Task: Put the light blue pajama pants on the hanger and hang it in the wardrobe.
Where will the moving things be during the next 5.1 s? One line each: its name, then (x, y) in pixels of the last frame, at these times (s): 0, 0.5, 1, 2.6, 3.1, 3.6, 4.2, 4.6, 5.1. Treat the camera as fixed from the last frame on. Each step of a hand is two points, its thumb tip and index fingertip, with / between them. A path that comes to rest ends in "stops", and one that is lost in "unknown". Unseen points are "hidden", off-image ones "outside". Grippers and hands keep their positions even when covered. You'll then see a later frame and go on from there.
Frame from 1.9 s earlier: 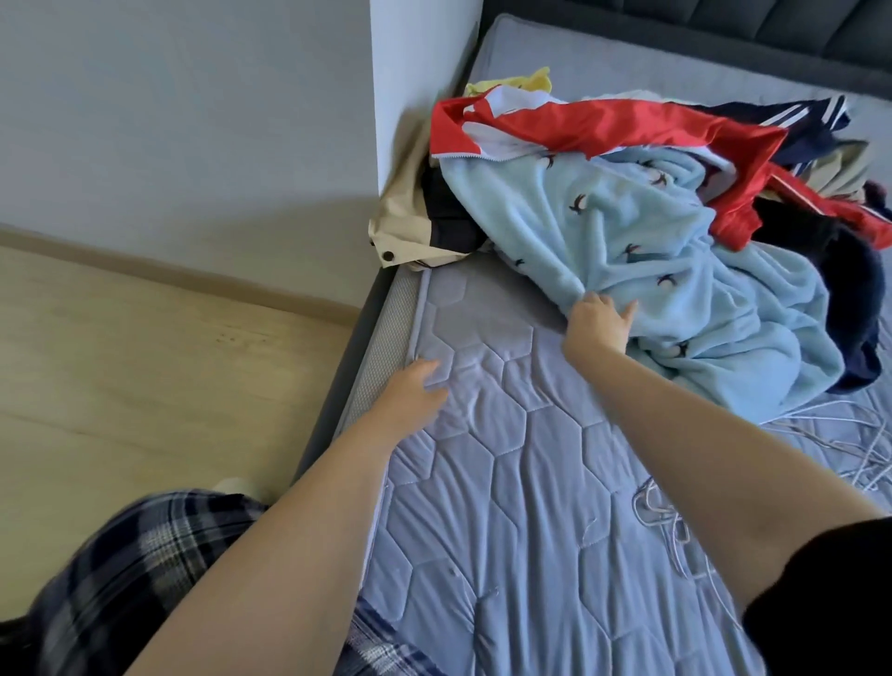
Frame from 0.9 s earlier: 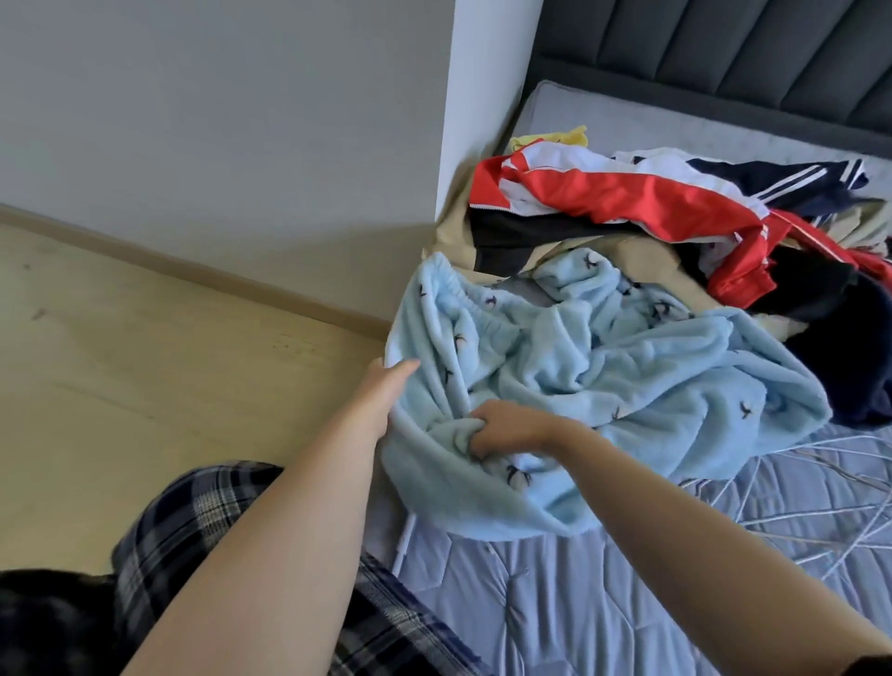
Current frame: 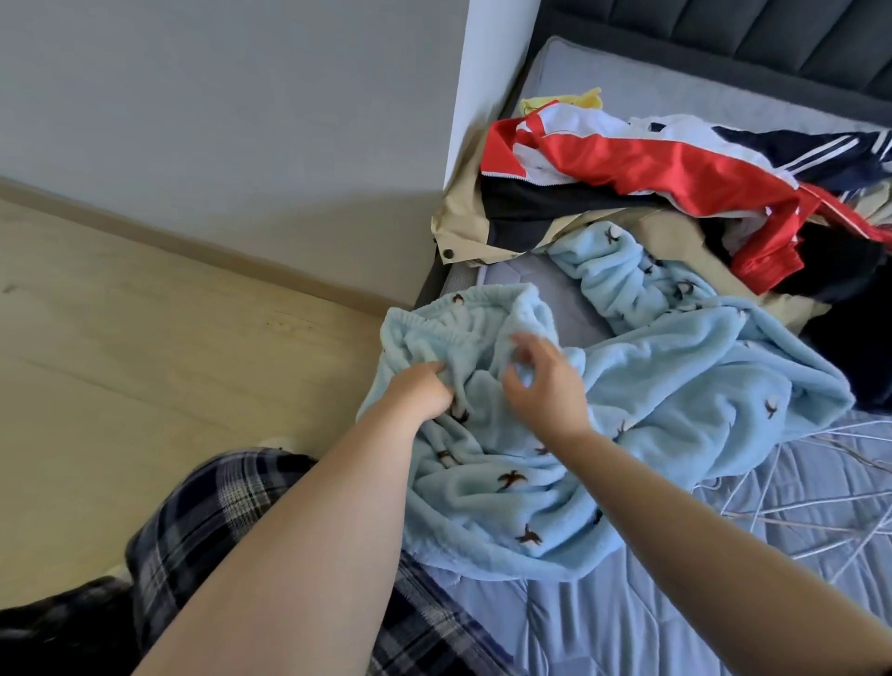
light blue pajama pants: (557, 432) (534, 443) (511, 439) (457, 472) (248, 346) (112, 134) hidden outside outside
left hand: (451, 375)/(445, 361) (417, 335)/(410, 324) (451, 330)/(433, 318) (387, 342)/(375, 343) (76, 221)/(79, 210) outside unknown
right hand: (506, 367)/(508, 339) (504, 360)/(533, 336) (507, 362)/(526, 340) (422, 321)/(420, 331) (173, 102)/(129, 132) outside unknown

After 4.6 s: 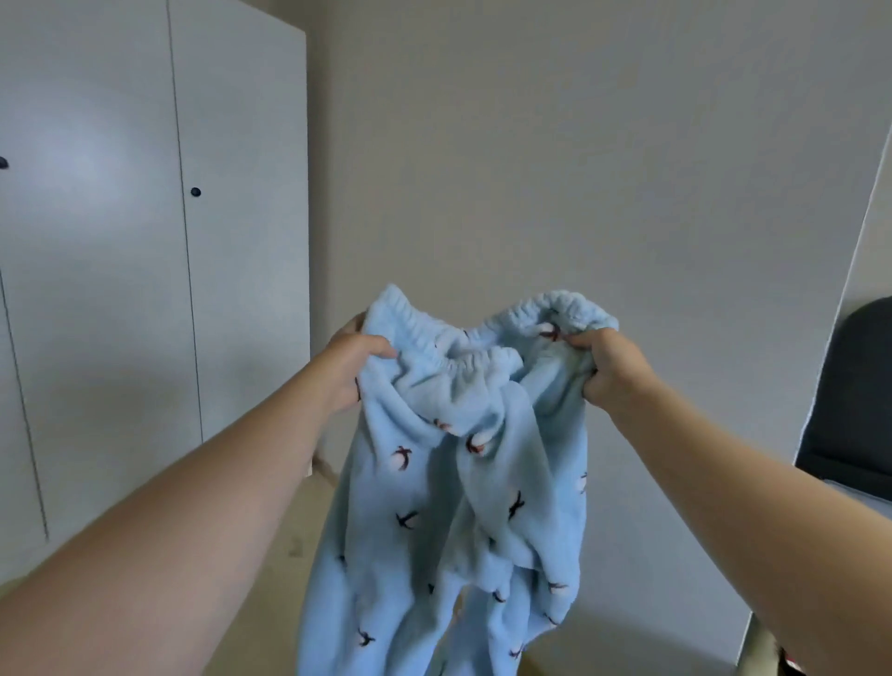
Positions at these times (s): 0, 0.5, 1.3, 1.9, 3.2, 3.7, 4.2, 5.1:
light blue pajama pants: (460, 488) (492, 515) (492, 589) (499, 610) outside outside outside outside
left hand: (393, 356)/(396, 329) (458, 401)/(457, 404) (376, 388)/(381, 385) (374, 422)/(379, 426) (890, 496)/outside outside outside outside
right hand: (561, 340)/(557, 334) (513, 306)/(518, 317) (604, 409)/(604, 397) (615, 422)/(605, 446) outside outside outside unknown

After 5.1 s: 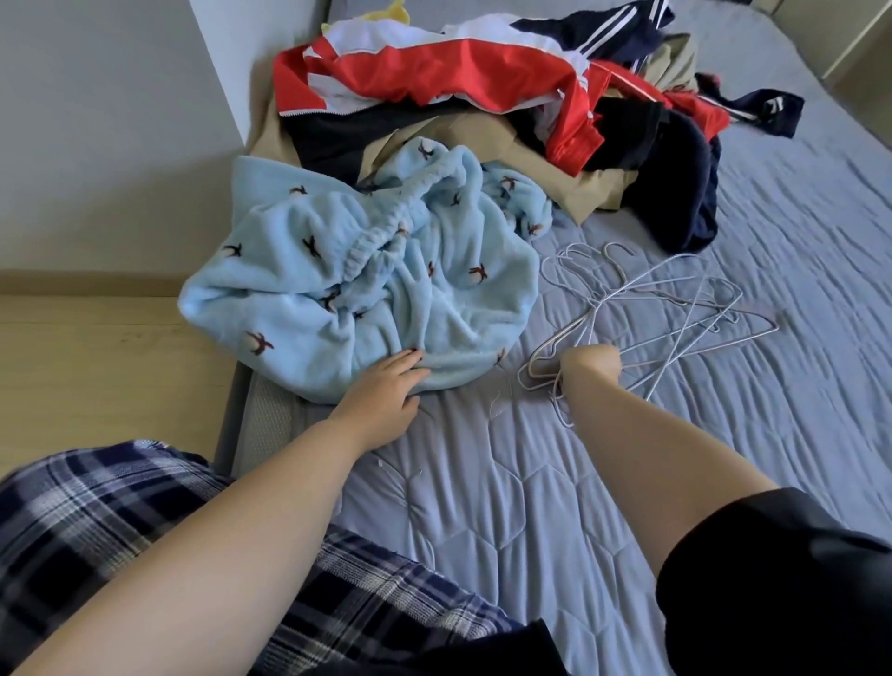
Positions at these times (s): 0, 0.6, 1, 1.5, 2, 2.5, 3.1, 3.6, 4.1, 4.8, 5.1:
light blue pajama pants: (369, 286) (369, 286) (369, 286) (369, 286) (369, 286) (376, 282) (371, 281) (327, 294) (300, 322) (309, 325) (323, 322)
white wire hanger: (599, 323) (602, 268) (479, 147) (400, 265) (383, 255) (430, 211) (440, 152) (377, 171) (256, 180) (74, 202) (149, 220)
left hand: (418, 386)/(433, 357) (371, 363)/(392, 330) (344, 344)/(349, 302) (323, 310)/(305, 276) (336, 297)/(313, 249) (366, 246)/(324, 233) (172, 162)/(193, 190) (103, 124)/(114, 157) (161, 197)/(156, 219) (74, 281)/(79, 297) (105, 296)/(108, 298)
right hand: (570, 359)/(582, 358) (553, 307)/(555, 310) (499, 247)/(484, 221) (483, 265)/(481, 260) (413, 207)/(430, 242) (471, 178)/(478, 197) (476, 110)/(482, 142) (400, 129)/(407, 164) (274, 148)/(288, 161) (280, 246)/(295, 239) (309, 290)/(321, 244)

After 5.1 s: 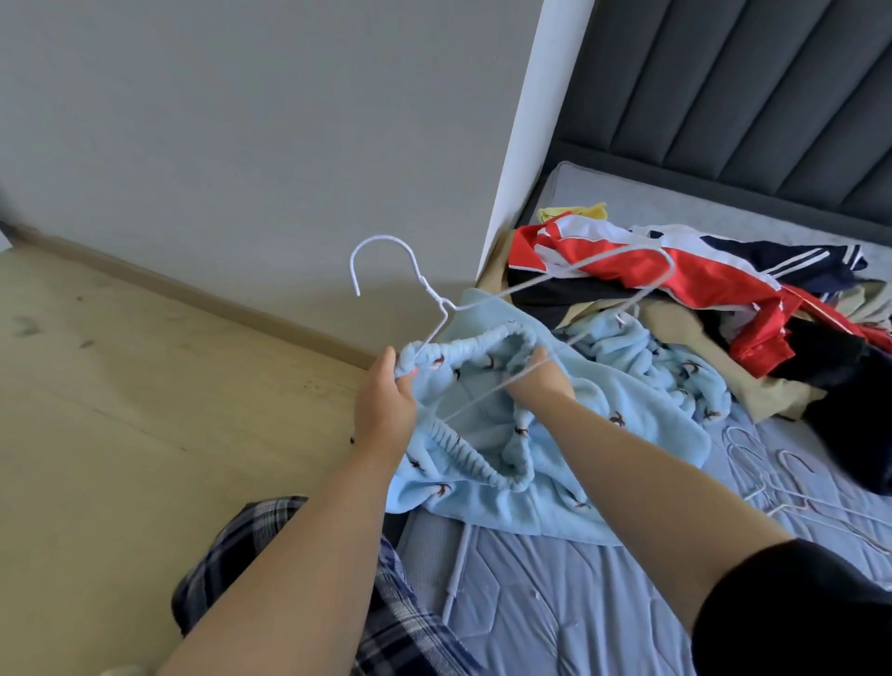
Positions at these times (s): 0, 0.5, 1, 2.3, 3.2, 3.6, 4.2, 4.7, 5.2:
light blue pajama pants: (530, 439) (539, 435) (520, 438) (500, 439) outside outside outside outside (47, 167)
white wire hanger: (474, 334) (480, 355) (475, 352) (473, 351) outside outside outside outside outside
left hand: (401, 369)/(398, 370) (388, 394)/(406, 390) (397, 399)/(405, 386) (393, 366)/(398, 346) outside outside outside outside outside
right hand: (510, 405)/(526, 371) (652, 334)/(650, 343) (508, 302)/(503, 316) (516, 329)/(509, 329) outside outside outside outside outside

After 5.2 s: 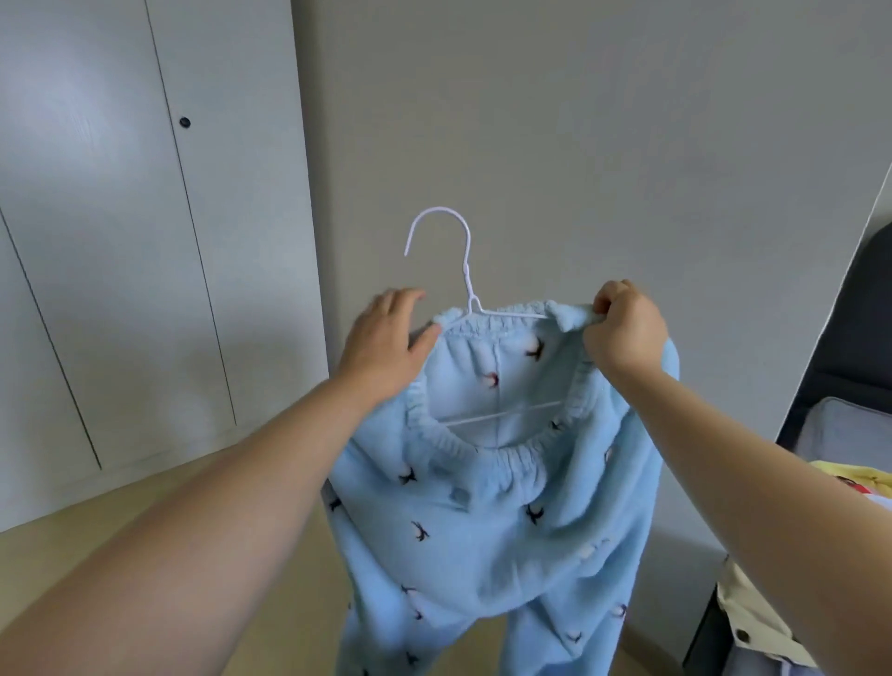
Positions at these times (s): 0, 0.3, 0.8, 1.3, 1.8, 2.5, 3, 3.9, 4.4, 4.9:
light blue pajama pants: (488, 509) (482, 508) (466, 492) (452, 495) (464, 496) (479, 502) (481, 488) (488, 501) (503, 495) (451, 493)
white wire hanger: (481, 342) (484, 322) (466, 304) (461, 318) (484, 312) (498, 331) (481, 334) (491, 337) (502, 328) (454, 316)
left hand: (433, 326)/(422, 323) (446, 309)/(432, 322) (434, 294)/(424, 307) (429, 311)/(416, 328) (450, 297)/(442, 306) (455, 312)/(433, 334) (442, 316)/(426, 331) (448, 328)/(434, 343) (432, 330)/(426, 319) (374, 315)/(374, 306)
right hand: (615, 332)/(599, 314) (579, 340)/(563, 324) (501, 396)/(488, 393) (534, 333)/(532, 350) (487, 380)/(469, 372) (459, 408)/(475, 440) (586, 313)/(615, 315) (542, 338)/(541, 346) (567, 316)/(564, 290) (516, 305)/(525, 322)

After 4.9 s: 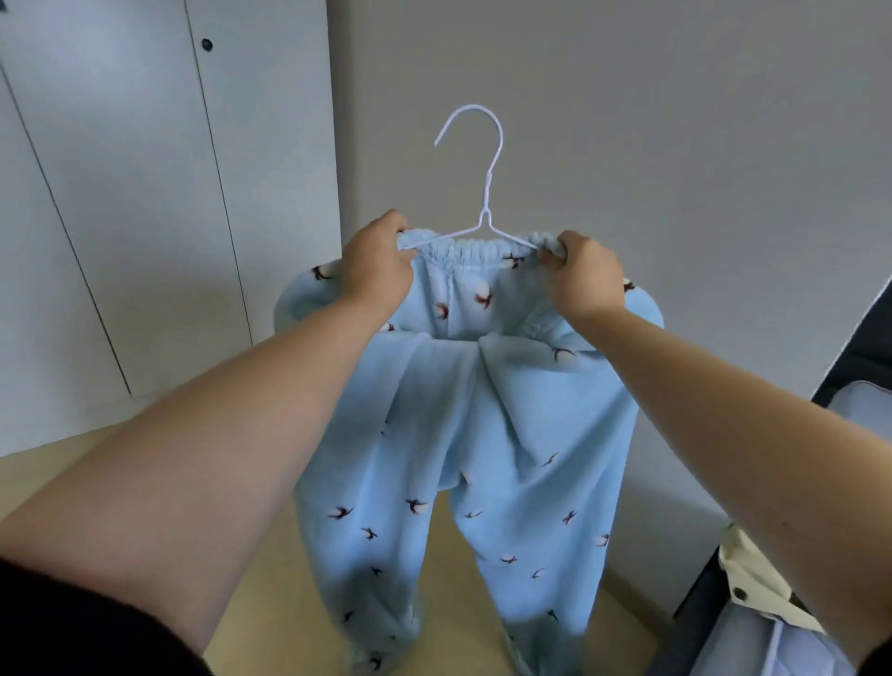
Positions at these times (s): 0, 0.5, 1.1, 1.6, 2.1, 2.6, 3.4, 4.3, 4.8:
light blue pajama pants: (467, 432) (414, 360) (415, 21) (304, 34) (151, 42) (75, 61) (63, 86) outside outside
white wire hanger: (484, 254) (412, 244) outside outside outside outside (60, 34) outside outside
white wardrobe door with black knob: (42, 307) (42, 307) (42, 307) (42, 307) (42, 307) (42, 307) outside outside outside
left hand: (401, 247)/(401, 238) (360, 247)/(359, 243) outside outside outside outside outside outside outside
right hand: (550, 246)/(558, 265) (469, 249)/(464, 246) outside outside outside outside (70, 30)/(78, 43) outside outside

